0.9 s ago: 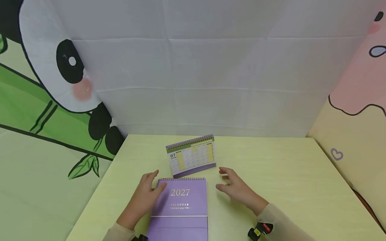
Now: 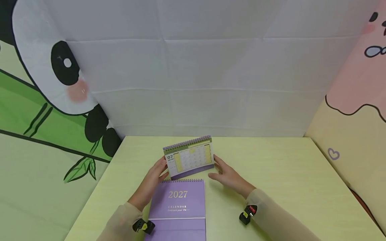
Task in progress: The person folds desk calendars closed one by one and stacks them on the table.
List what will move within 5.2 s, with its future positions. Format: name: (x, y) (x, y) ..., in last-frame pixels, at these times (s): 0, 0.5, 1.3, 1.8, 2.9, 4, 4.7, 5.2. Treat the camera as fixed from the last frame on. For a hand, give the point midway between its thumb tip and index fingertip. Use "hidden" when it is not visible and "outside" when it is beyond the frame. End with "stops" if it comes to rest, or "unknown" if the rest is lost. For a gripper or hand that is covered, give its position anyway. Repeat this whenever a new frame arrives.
left hand: (162, 156) (159, 153) (158, 151) (159, 150) (157, 147) stops

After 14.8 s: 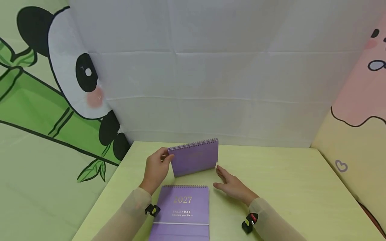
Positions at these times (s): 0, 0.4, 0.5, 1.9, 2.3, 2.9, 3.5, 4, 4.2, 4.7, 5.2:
purple spiral-bound desk calendar: (194, 158) (196, 159) (197, 160) (200, 161) (203, 163) (209, 168) (220, 173) (227, 180) (230, 181) (230, 185) (231, 187)
left hand: (168, 155) (170, 154) (171, 154) (173, 150) (175, 150) (181, 152) (191, 155) (198, 159) (200, 161) (201, 164) (202, 165)
right hand: (209, 173) (211, 168) (212, 167) (218, 171) (220, 174) (228, 182) (239, 189) (247, 196) (250, 199) (251, 204) (253, 206)

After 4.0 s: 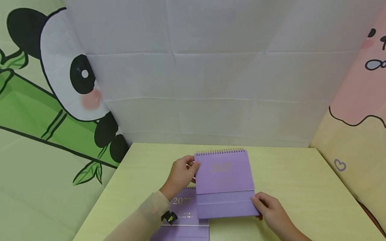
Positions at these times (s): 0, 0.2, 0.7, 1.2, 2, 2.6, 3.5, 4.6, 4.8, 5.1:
purple spiral-bound desk calendar: (224, 184) (227, 186) (227, 190) (228, 192) (229, 194) (231, 195) (230, 198) (233, 201) stops
left hand: (194, 163) (196, 164) (197, 167) (198, 169) (200, 171) (200, 171) (198, 173) (199, 179) (200, 181) (201, 183)
right hand: (245, 202) (247, 204) (248, 209) (250, 212) (252, 215) (253, 215) (253, 218) (256, 220) stops

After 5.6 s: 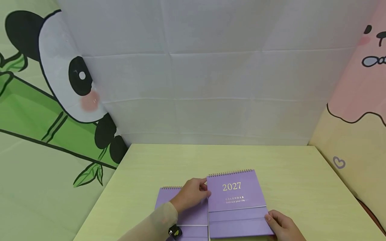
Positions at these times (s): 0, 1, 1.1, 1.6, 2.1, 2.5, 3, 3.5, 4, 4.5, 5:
purple spiral-bound desk calendar: (237, 204) (239, 207) (239, 207) (239, 207) (240, 207) (240, 209) stops
left hand: (204, 184) (207, 189) (207, 189) (208, 190) (210, 191) (210, 193) (210, 193) (209, 187) (216, 183) (227, 185) (233, 194)
right hand: (257, 219) (258, 222) (259, 222) (259, 222) (260, 222) (260, 225) (260, 222) (268, 210) (265, 198) (250, 192) (243, 197)

